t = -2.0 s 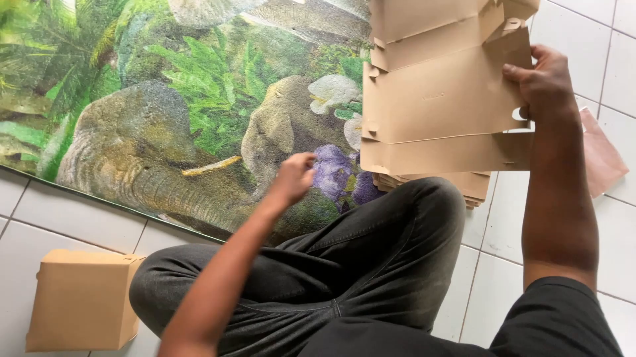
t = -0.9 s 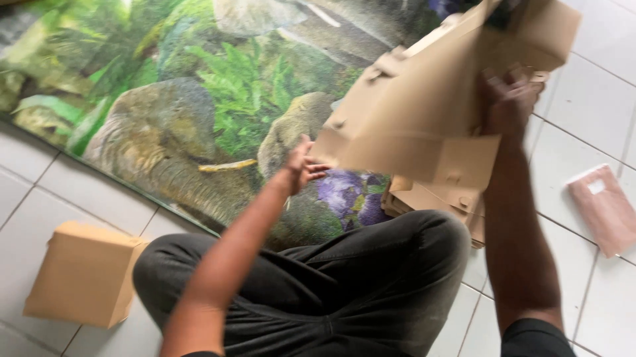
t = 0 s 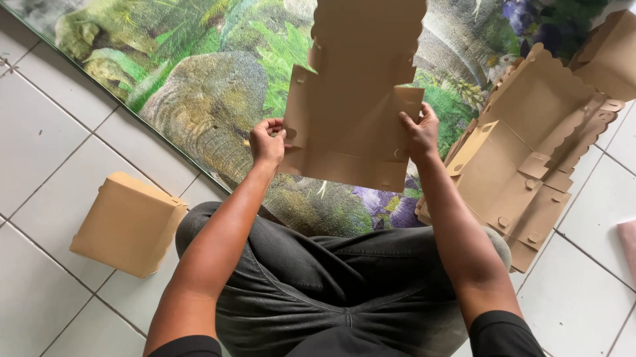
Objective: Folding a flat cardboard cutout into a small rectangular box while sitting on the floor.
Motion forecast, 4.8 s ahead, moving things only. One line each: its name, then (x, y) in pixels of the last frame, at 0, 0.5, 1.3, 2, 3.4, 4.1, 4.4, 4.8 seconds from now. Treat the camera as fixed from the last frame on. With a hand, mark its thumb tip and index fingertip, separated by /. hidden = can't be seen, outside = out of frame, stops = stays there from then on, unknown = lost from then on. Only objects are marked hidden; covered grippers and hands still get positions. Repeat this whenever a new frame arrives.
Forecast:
brown cardboard box cutout with scalloped lid: (356, 89) (335, 97) (335, 96) (339, 93) stops
left hand: (283, 130)/(283, 121) (281, 143)/(277, 133) (361, 170)/(365, 164) (356, 146)/(354, 145) (358, 147)/(359, 146) (356, 152)/(358, 148) (361, 152)/(360, 149) (357, 158)/(362, 149)
right hand: (400, 111)/(409, 100) (379, 153)/(391, 137) (378, 155)/(383, 147) (373, 159)/(379, 151) (366, 156)/(372, 147) (362, 156)/(371, 150) (360, 157)/(370, 151) (368, 158)/(369, 151)

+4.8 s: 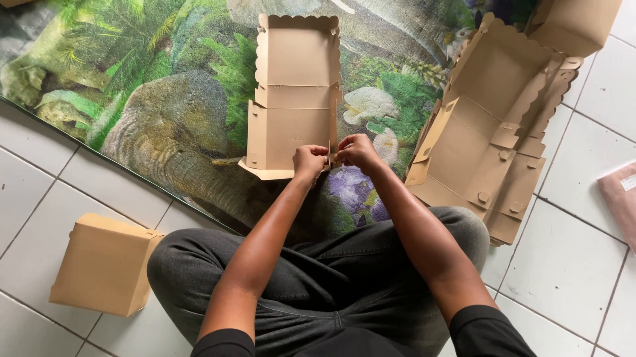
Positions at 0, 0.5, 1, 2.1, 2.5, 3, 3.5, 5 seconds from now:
brown cardboard box cutout with scalloped lid: (297, 97) (297, 99) (298, 98) (305, 99) (309, 96) (310, 95) (309, 95) (300, 99)
left hand: (326, 159)/(328, 150) (333, 156)/(334, 148) (326, 153)/(326, 145) (272, 160)/(269, 156) (275, 159)/(271, 153) (293, 160)/(290, 153) (300, 162)/(290, 153) (293, 169)/(288, 159)
right hand: (337, 158)/(337, 150) (332, 152)/(332, 148) (334, 157)/(335, 148) (288, 191)/(287, 189) (293, 182)/(292, 179) (304, 158)/(307, 151) (301, 158)/(304, 153) (293, 164)/(296, 158)

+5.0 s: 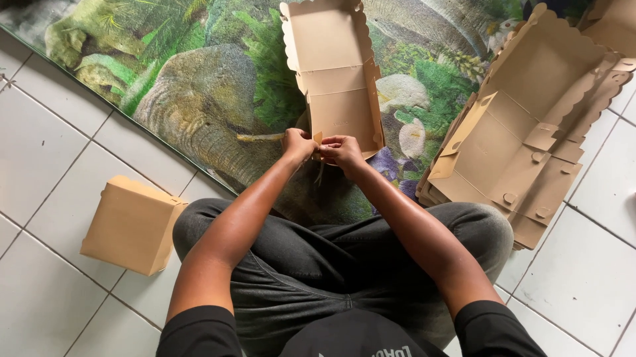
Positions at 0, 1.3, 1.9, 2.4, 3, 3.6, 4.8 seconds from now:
brown cardboard box cutout with scalloped lid: (333, 81) (336, 85) (337, 90) (335, 107) (334, 110) (332, 115) (323, 121)
left hand: (318, 152)/(314, 142) (320, 145)/(318, 144) (320, 152)/(315, 147) (322, 151)/(291, 142) (314, 122)/(296, 107) (310, 118)/(299, 89) (324, 103)/(316, 89)
right hand: (319, 147)/(321, 142) (318, 148)/(316, 141) (320, 162)/(318, 149) (369, 113)/(389, 95) (375, 131)/(374, 99) (368, 118)/(386, 74) (355, 136)/(355, 103)

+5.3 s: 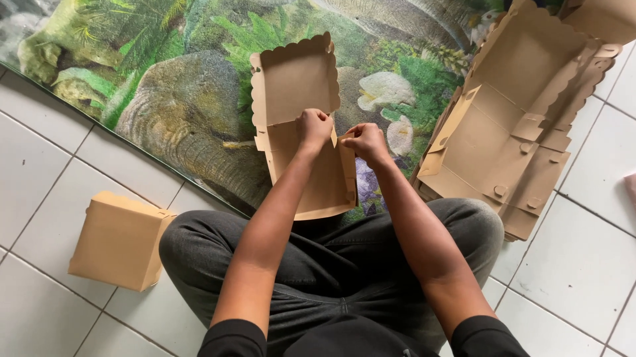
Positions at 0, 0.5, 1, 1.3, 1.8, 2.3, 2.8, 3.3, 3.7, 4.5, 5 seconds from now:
brown cardboard box cutout with scalloped lid: (300, 124) (310, 137) (318, 146) (313, 153) (317, 146) (319, 137) (313, 127) stops
left hand: (325, 120)/(330, 124) (337, 144)/(341, 144) (354, 163)/(356, 162) (356, 167)/(357, 166) (352, 162)/(352, 159) (350, 158)/(351, 157) (343, 140)/(345, 139) (345, 132)/(348, 136) (342, 134)/(346, 137) (340, 137)/(345, 136) (342, 139)/(345, 137)
right hand: (344, 142)/(346, 135) (352, 132)/(348, 125) (350, 121)/(359, 113) (342, 127)/(354, 112) (363, 147)/(377, 134) (359, 152)/(361, 146) (351, 138)/(357, 132) (349, 136)/(358, 128) (349, 137)/(361, 128) stops

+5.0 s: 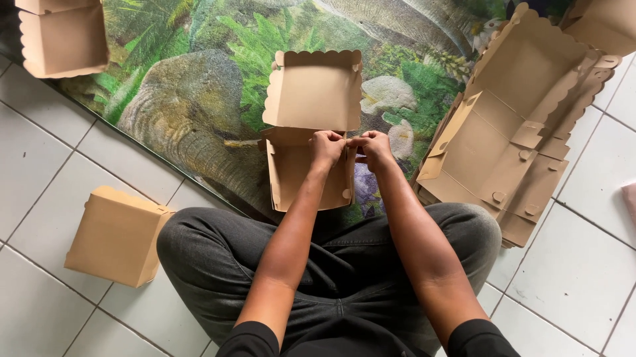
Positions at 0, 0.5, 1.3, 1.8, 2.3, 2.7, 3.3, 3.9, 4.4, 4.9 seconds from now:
left hand: (341, 142)/(344, 140) (341, 142)/(345, 141) (348, 138)/(347, 137) (347, 140)/(344, 137) (342, 147)/(344, 141) (344, 142)/(344, 137) (349, 140)/(345, 136) (353, 138)/(350, 134) (356, 139)/(354, 136) (353, 144)/(352, 139)
right hand: (347, 144)/(362, 136) (347, 143)/(354, 139) (351, 143)/(354, 136) (350, 143)/(354, 136) (343, 137)/(351, 136) (349, 136)/(356, 132) (351, 140)/(356, 134) (353, 137)/(355, 134) (350, 136)/(355, 135) (361, 139)/(358, 135)

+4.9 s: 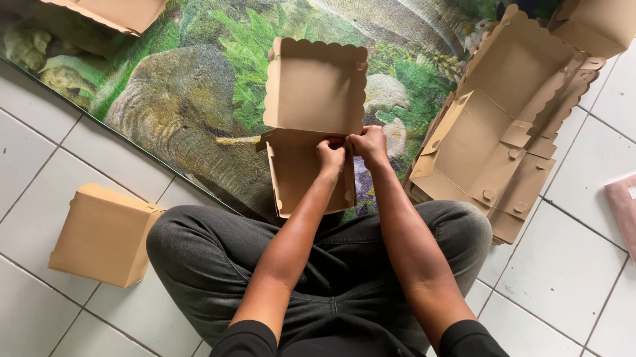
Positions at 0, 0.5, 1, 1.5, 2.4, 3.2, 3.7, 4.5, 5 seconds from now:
brown cardboard box cutout with scalloped lid: (313, 130) (315, 126) (319, 117) (317, 119) (326, 126) (329, 132) (335, 131) (331, 130) (327, 131)
left hand: (344, 145)/(344, 140) (325, 137)/(331, 134) (284, 125)/(255, 120) (265, 136)/(264, 121) (280, 130)/(277, 131) (286, 139)/(283, 137) (291, 143)/(288, 139) (291, 142)/(283, 136) (287, 146)/(281, 140)
right hand: (352, 140)/(349, 136) (355, 139)/(355, 131) (357, 131)/(360, 120) (322, 135)/(319, 101) (298, 135)/(294, 133) (298, 153)/(296, 140) (297, 141)/(298, 138) (296, 139)/(294, 139) (291, 140)/(289, 143)

